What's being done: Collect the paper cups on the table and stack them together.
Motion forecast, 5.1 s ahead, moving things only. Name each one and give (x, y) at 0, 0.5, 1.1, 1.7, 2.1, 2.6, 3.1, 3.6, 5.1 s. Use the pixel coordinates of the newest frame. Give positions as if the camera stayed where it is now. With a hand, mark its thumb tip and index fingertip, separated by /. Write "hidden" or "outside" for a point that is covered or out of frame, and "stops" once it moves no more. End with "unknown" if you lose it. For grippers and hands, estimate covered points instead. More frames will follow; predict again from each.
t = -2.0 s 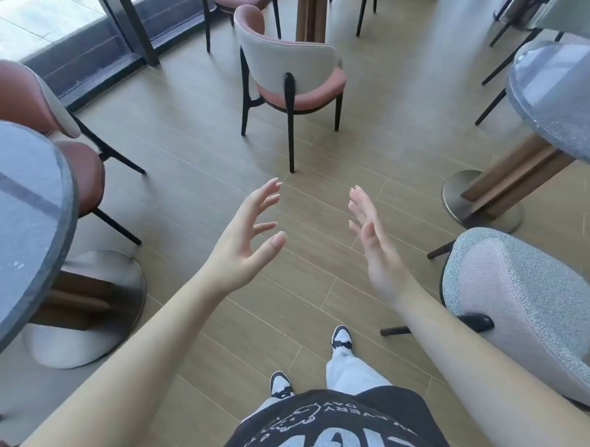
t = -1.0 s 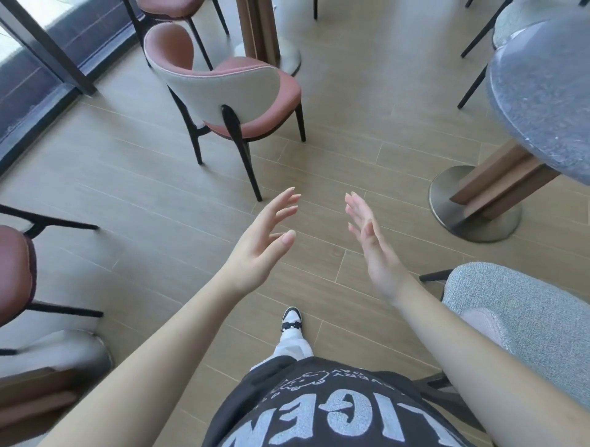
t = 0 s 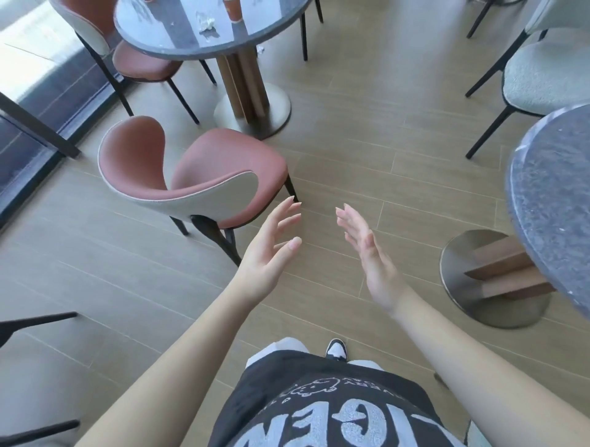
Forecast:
red paper cup: (233, 9) (233, 9) (233, 9) (233, 9) (233, 9) (233, 9) (233, 9) (233, 9) outside
left hand: (300, 233)/(290, 200) (311, 126)/(307, 110) (323, 15)/(315, 14) outside outside outside outside outside outside
right hand: (364, 230)/(343, 207) (359, 111)/(346, 117) (364, 4)/(352, 25) outside outside outside outside outside outside

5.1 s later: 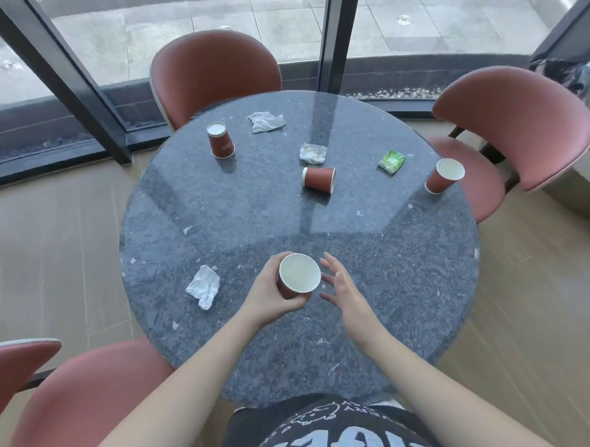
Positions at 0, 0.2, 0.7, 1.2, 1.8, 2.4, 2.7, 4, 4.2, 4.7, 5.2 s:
red paper cup: (298, 277) (324, 266) (420, 241) (453, 208) (431, 204) (420, 212) (397, 214) (346, 235) (345, 223) (331, 222) (325, 232)
red paper cup: (444, 176) (444, 176) (444, 176) (444, 176) (444, 174) (449, 159) (445, 163) (352, 220) (348, 209) (329, 207) (323, 216)
left hand: (307, 295)/(297, 258) (335, 285)/(326, 249) (443, 260)/(430, 222) (479, 225)/(464, 190) (453, 219)/(442, 186) (441, 225)/(429, 193) (419, 227)/(399, 198) (372, 239)/(351, 206) (366, 224)/(346, 195) (349, 218)/(323, 196) (342, 227)/(317, 207)
right hand: (335, 271)/(322, 255) (366, 262)/(347, 246) (483, 228)/(449, 223) (482, 196)/(472, 188) (451, 183)/(449, 180) (465, 167)/(465, 167) (472, 169)/(465, 169) (353, 229)/(350, 196) (356, 204)/(347, 185) (329, 189)/(323, 186) (336, 183)/(329, 178)

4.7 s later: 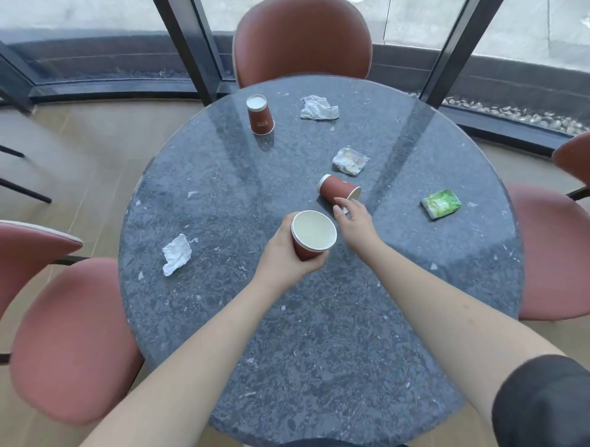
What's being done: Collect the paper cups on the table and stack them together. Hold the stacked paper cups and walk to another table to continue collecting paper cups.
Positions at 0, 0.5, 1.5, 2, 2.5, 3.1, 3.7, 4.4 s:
red paper cup: (309, 249) (299, 256) (260, 281) (234, 310) (221, 359) outside outside outside
red paper cup: (313, 231) (303, 238) (259, 272) (230, 294) (218, 349) outside outside outside
red paper cup: (338, 191) (336, 200) (271, 249) (247, 278) (230, 317) (37, 425) outside outside
left hand: (326, 254)/(305, 218) (315, 260)/(295, 227) (280, 294)/(261, 246) (252, 326)/(238, 270) (246, 385)/(223, 314) outside outside outside
right hand: (335, 209)/(335, 202) (345, 206)/(342, 197) (274, 271)/(267, 252) (209, 305)/(220, 257) (206, 345)/(208, 297) outside outside outside

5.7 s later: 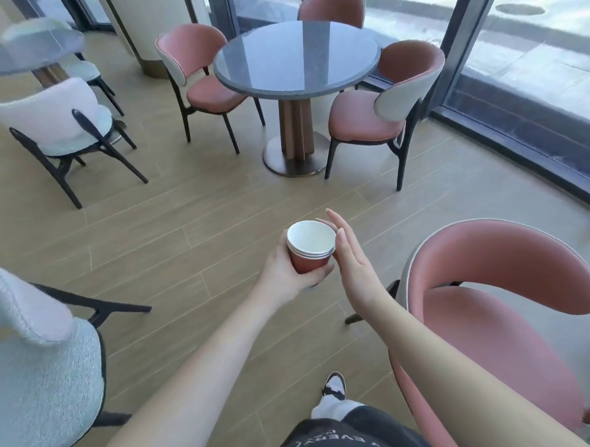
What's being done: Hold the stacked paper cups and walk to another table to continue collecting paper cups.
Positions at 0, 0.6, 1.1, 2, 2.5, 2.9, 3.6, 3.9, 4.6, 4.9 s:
red paper cup: (309, 262) (313, 170) (325, 114) (463, 63) (539, 48) outside outside outside outside outside
red paper cup: (311, 251) (316, 163) (329, 107) (469, 58) (548, 43) outside outside outside outside outside
red paper cup: (312, 239) (319, 154) (333, 99) (476, 51) (558, 37) outside outside outside outside outside
left hand: (330, 268)/(304, 235) (327, 179)/(316, 152) (335, 123)/(331, 97) (470, 70)/(477, 55) (542, 53)/(559, 38) outside outside outside outside outside
right hand: (337, 229)/(325, 213) (336, 138)/(329, 134) (351, 96)/(346, 92) (498, 49)/(496, 45) (569, 49)/(571, 54) outside outside outside outside outside

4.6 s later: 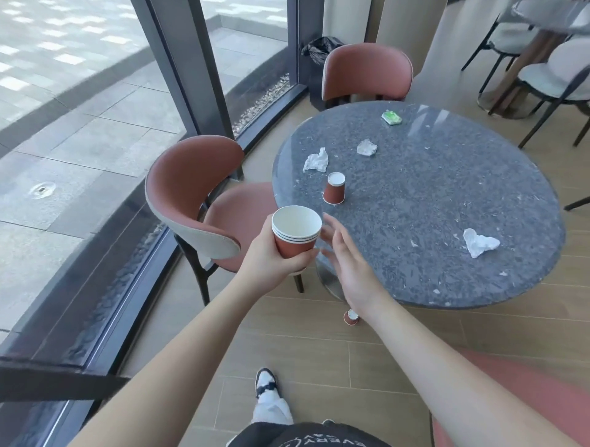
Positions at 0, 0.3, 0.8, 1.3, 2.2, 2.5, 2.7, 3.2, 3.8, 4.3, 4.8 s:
red paper cup: (294, 247) (286, 203) (300, 178) (304, 171) (313, 167) (313, 165) (310, 162) (299, 169) (287, 177) (293, 197) (319, 232)
red paper cup: (296, 236) (288, 194) (303, 172) (306, 165) (316, 161) (315, 160) (311, 157) (301, 164) (290, 170) (297, 191) (319, 219)
red paper cup: (297, 224) (290, 185) (305, 164) (307, 160) (318, 155) (316, 156) (312, 155) (302, 162) (292, 167) (298, 188) (319, 215)
red paper cup: (335, 188) (335, 188) (335, 188) (335, 188) (331, 122) (315, 126) (312, 131) (307, 141) (297, 162) (304, 183) (320, 209)
left hand: (315, 254)/(296, 220) (301, 209)/(290, 181) (312, 186)/(305, 160) (317, 176)/(308, 157) (324, 171)/(316, 153) (324, 170)/(318, 152) (321, 167)/(316, 150) (310, 174)/(305, 154) (298, 183)/(296, 162) (305, 203)/(304, 179) (335, 233)/(326, 217)
right hand: (332, 233)/(319, 219) (315, 194)/(313, 178) (320, 181)/(324, 168) (335, 183)/(321, 176) (332, 121)/(331, 122) (316, 129)/(316, 125) (311, 137)/(315, 133) (297, 155)/(309, 141) (282, 159)/(296, 139) (298, 166)/(321, 158) (398, 217)/(377, 208)

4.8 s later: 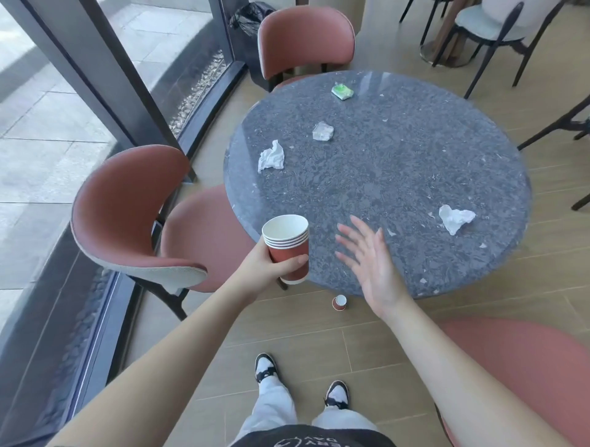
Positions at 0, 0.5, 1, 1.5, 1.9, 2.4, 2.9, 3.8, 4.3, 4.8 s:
red paper cup: (289, 259) (299, 297) (298, 319) (309, 317) (312, 313) (311, 311) (306, 317) (313, 317) (312, 313) (308, 312)
red paper cup: (287, 243) (300, 289) (300, 315) (311, 313) (314, 310) (312, 308) (308, 314) (314, 314) (312, 310) (309, 309)
red paper cup: (286, 239) (301, 285) (301, 312) (311, 311) (315, 308) (313, 307) (308, 312) (314, 312) (313, 309) (310, 308)
red paper cup: (285, 229) (301, 276) (302, 304) (312, 305) (316, 304) (314, 303) (310, 308) (315, 310) (313, 308) (310, 306)
red paper cup: (339, 302) (339, 302) (339, 302) (339, 302) (339, 302) (339, 302) (336, 307) (313, 299) (317, 305) (312, 304)
left hand: (307, 260)/(294, 236) (316, 306)/(304, 273) (309, 325)/(303, 298) (317, 322)/(312, 302) (317, 319)/(314, 301) (317, 319)/(313, 299) (311, 323)/(308, 303) (318, 323)/(314, 306) (318, 318)/(313, 300) (314, 316)/(309, 299)
right hand: (376, 229)/(349, 217) (373, 269)/(349, 266) (339, 311)/(332, 305) (337, 309)/(334, 303) (336, 307)/(336, 299) (335, 308)/(338, 293) (342, 309)/(337, 299) (317, 308)/(316, 301) (314, 315)/(318, 298) (309, 312)/(312, 297)

